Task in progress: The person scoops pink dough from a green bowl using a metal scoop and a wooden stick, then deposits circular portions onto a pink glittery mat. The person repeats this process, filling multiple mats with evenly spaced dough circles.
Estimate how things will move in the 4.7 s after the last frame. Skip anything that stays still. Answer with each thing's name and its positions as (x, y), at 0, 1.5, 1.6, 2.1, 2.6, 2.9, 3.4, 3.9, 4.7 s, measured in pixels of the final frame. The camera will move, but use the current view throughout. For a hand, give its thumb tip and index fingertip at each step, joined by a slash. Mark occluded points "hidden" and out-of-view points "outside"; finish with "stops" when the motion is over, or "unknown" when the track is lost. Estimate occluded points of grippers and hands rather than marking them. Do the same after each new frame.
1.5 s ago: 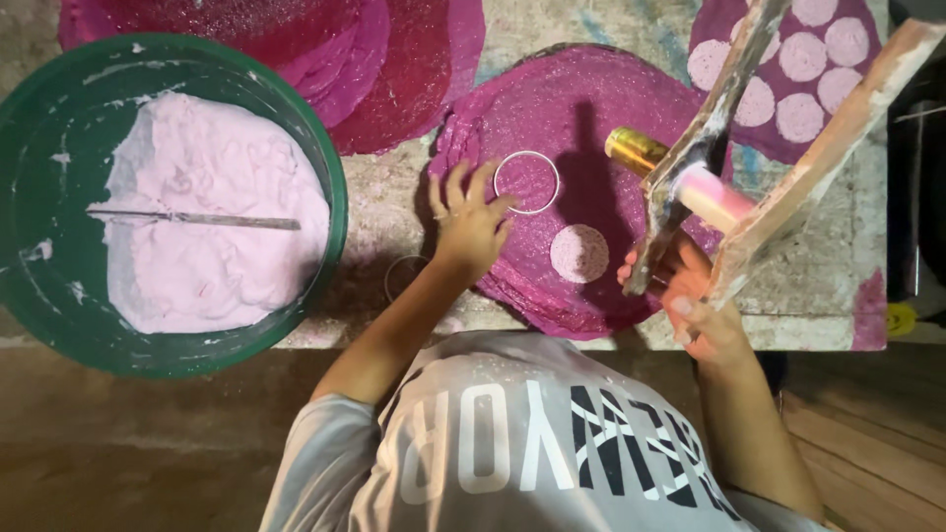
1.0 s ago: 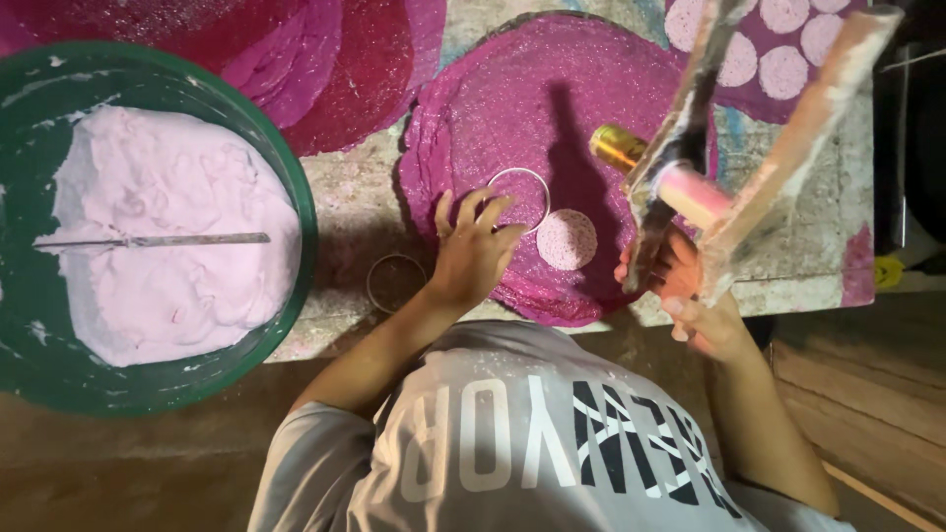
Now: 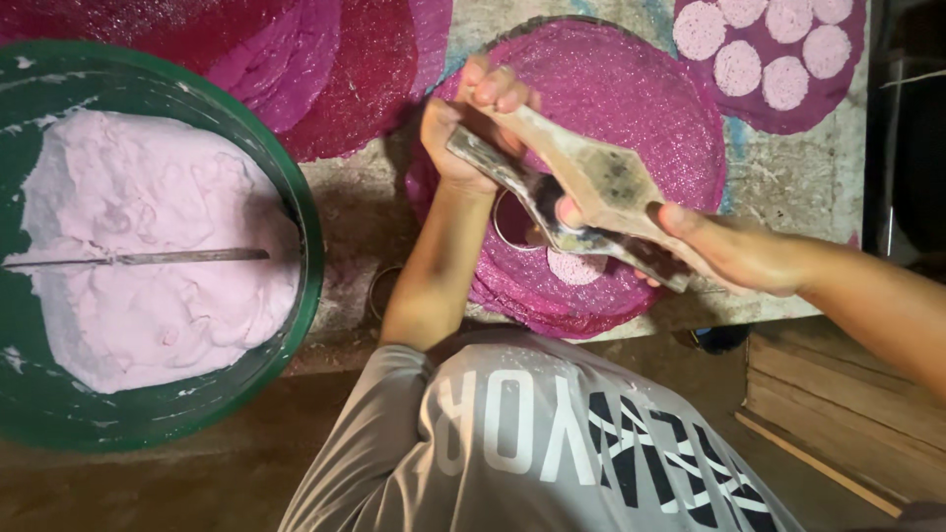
dough press barrel with brass tube and wooden handles: (550, 214) (517, 178) (523, 181) (596, 176) (699, 177) (602, 169) (469, 158) (471, 140) (472, 142)
dough press plunger with wooden handle: (609, 180) (566, 155) (573, 159) (683, 192) (787, 195) (665, 175) (508, 129) (515, 121) (503, 116)
white ring mold: (522, 219) (522, 219) (522, 219) (522, 219) (504, 163) (483, 161) (479, 176) stops
left hand: (447, 107)/(469, 84) (436, 60)/(456, 64) (433, 64)/(456, 65) (504, 213)/(504, 139) (504, 215)/(492, 115) (520, 171)/(506, 90) (336, 52)/(378, 77) (379, 45)/(398, 68) (368, 28)/(393, 51)
right hand: (671, 210)/(630, 233) (618, 190)/(609, 232) (613, 188)/(609, 233) (709, 262)/(626, 210) (797, 279)/(705, 211) (698, 231)/(618, 210) (550, 148)/(566, 192) (547, 142)/(569, 157) (542, 134)/(555, 163)

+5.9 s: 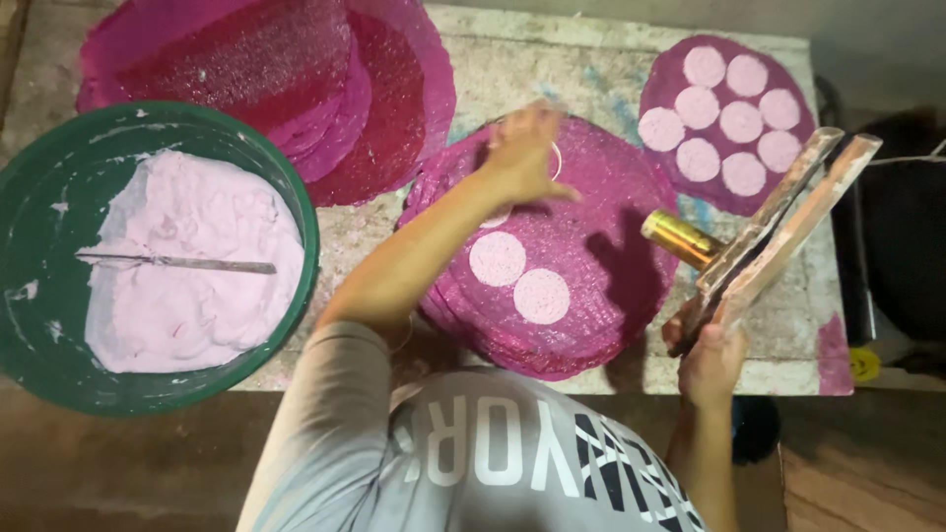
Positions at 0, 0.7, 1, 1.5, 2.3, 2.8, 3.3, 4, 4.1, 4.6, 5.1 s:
dough press barrel with brass tube and wooden handles: (727, 266) outside (212, 479) outside (80, 361) outside (28, 331) (22, 383) outside (199, 375) (375, 361)
dough press plunger with wooden handle: (783, 244) outside outside outside (63, 252) outside outside (13, 271) outside (175, 305) (408, 476)
white ring mold: (535, 160) (526, 178) stops
long thin spatula stick: (177, 263) (177, 263) (177, 263) (275, 256) (260, 246) (222, 232) (267, 244) (253, 263) (292, 223) (173, 271) (173, 271)
left hand: (575, 204)/(563, 97) (425, 521)/(447, 482) (209, 473)/(228, 460) (60, 420)/(62, 396) (128, 356)/(7, 299) outside (57, 326)/outside (57, 378)/outside outside (241, 407)/(227, 345) (402, 391)/(403, 360)
right hand: (726, 331)/(695, 308) outside/(529, 507) outside/(427, 472) (187, 287)/(165, 241) (145, 345)/(135, 326) (142, 368)/(63, 345) (187, 352)/(145, 320) (132, 383)/(115, 369) (164, 360)/(152, 343) (213, 314)/(135, 222) (434, 493)/(393, 514)

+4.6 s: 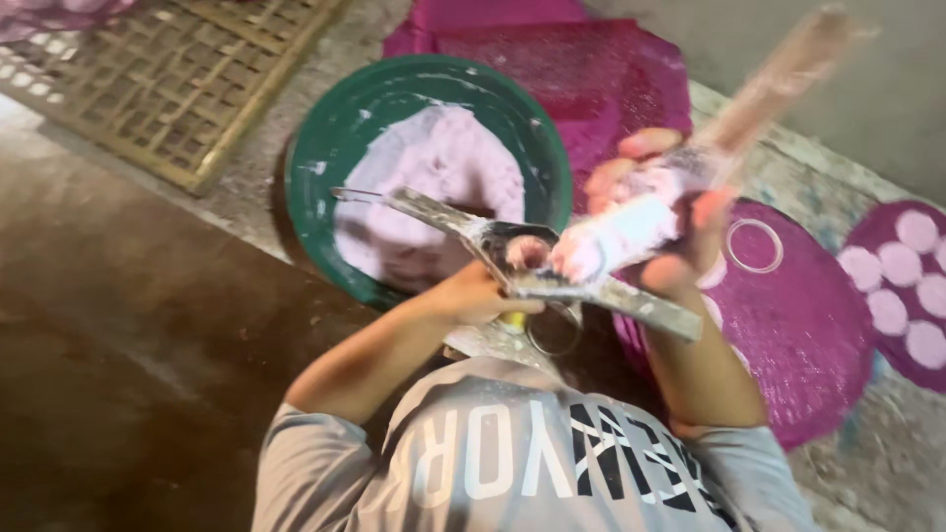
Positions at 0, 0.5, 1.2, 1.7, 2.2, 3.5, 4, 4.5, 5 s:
dough press barrel with brass tube and wooden handles: (525, 263) (659, 318) (810, 343) (903, 358) (899, 330) (765, 289) (751, 283) (732, 256) (740, 260)
dough press plunger with wooden handle: (673, 192) (828, 374) (884, 384) outside outside (821, 293) (799, 286) (776, 264) (786, 264)
stack of round pink mesh mats: (751, 318) (751, 318) (751, 318) (712, 323) (756, 307) stops
left hand: (543, 301)/(556, 252) (674, 351)/(683, 328) (746, 281)/(806, 269) (628, 253)/(628, 243) (681, 344)/(701, 261) (737, 177)/(749, 193) (710, 189)/(717, 200) (704, 159)/(714, 174) (712, 162)/(724, 175)
right hand: (726, 205)/(687, 131) (796, 409)/(877, 376) (833, 472)/(777, 408) (862, 449)/(831, 384) (874, 427)/(837, 366) (865, 329)/(818, 380) (831, 307)/(809, 356) (804, 293)/(779, 336) (815, 286)/(792, 328)

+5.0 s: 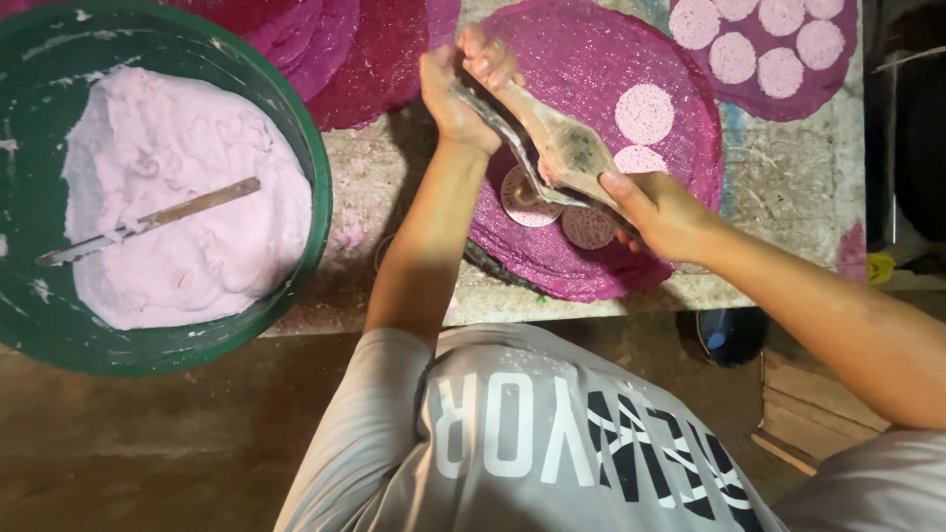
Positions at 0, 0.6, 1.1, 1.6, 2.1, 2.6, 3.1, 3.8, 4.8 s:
dough press barrel with brass tube and wooden handles: (529, 166) (580, 158) (734, 196) (543, 191) (481, 175) (487, 144) (521, 130) (353, 503) outside
dough press plunger with wooden handle: (576, 151) (644, 167) (797, 205) (590, 182) (515, 148) (522, 127) (560, 106) outside outside
white ring mold: (532, 195) (532, 195) (516, 161) (504, 180) stops
left hand: (448, 46)/(469, 58) (518, 205)/(513, 130) (519, 204)/(500, 116) (446, 71)/(516, 49) (343, 72)/(394, 101) (364, 42)/(405, 74) (399, 30)/(440, 51) (413, 498)/(440, 447) outside
right hand: (610, 172)/(610, 213) (678, 239)/(617, 208) (795, 286)/(708, 238) (641, 205)/(604, 238) (558, 162)/(575, 203) (560, 141)/(574, 160) (608, 120)/(623, 149) outside/(481, 490) (152, 290)/(124, 277)

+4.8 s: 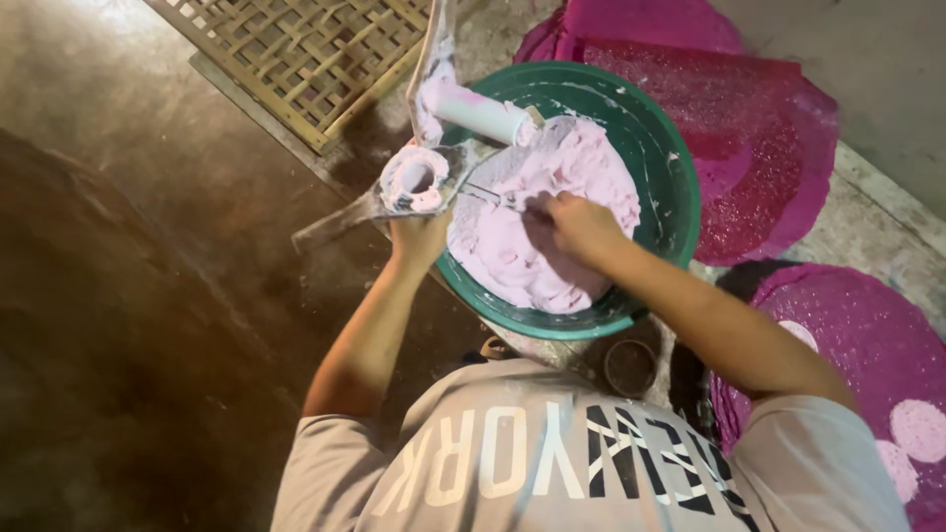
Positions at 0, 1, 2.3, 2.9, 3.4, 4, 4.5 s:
dough press barrel with brass tube and wooden handles: (411, 185) (402, 194) (541, 237) (528, 232) (529, 219) (465, 170) (487, 161)
dough press plunger with wooden handle: (443, 96) (430, 108) (634, 185) (617, 171) (630, 159) (510, 75) (516, 68)
long thin spatula stick: (503, 201) (500, 185) hidden hidden hidden (537, 235) (550, 242)
left hand: (450, 193)/(429, 153) (448, 198)/(434, 171) (568, 258)/(580, 210) (559, 245)/(557, 175) (559, 246)/(565, 180) (504, 171)/(487, 133) (508, 168)/(502, 124)
right hand: (545, 221)/(534, 205) (522, 200)/(527, 199) (615, 282)/(618, 272) (618, 278)/(619, 266) (605, 257)/(609, 241) (566, 277)/(555, 234) (576, 271)/(572, 234)

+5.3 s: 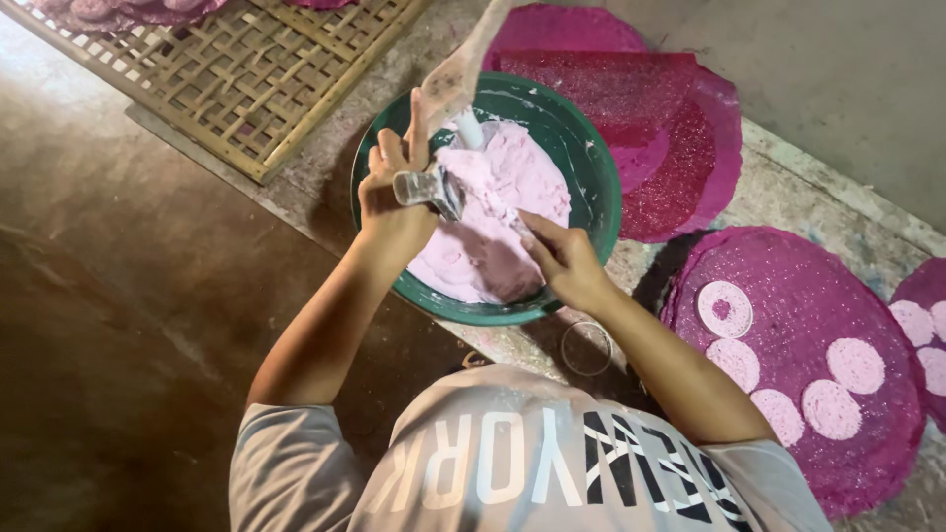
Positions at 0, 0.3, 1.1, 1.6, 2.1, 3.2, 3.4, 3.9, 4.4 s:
dough press barrel with brass tube and wooden handles: (440, 189) (373, 138) (747, 392) (837, 335) (785, 282) (909, 334) outside outside (867, 381)
dough press plunger with wooden handle: (451, 86) (395, 47) (855, 453) (931, 330) (851, 296) outside outside outside outside
white ring mold: (724, 309) (724, 309) (724, 309) (724, 309) (724, 309) (731, 306) (728, 304) (804, 336) (790, 343)
long thin spatula stick: (510, 219) (531, 219) (491, 222) stops
left hand: (432, 190)/(407, 98) (416, 156)/(393, 122) (776, 446)/(793, 420) (806, 205)/(914, 180) (777, 186)/(805, 190) (707, 316)/(750, 262) (712, 333)/(760, 260) (788, 357)/(853, 296) (890, 241)/outside
right hand: (530, 244)/(522, 215) (550, 243)/(525, 212) (842, 472)/(908, 431) outside/(840, 398) (881, 349)/(816, 387) outside/(876, 387) outside/(896, 430) outside outside/(854, 456)

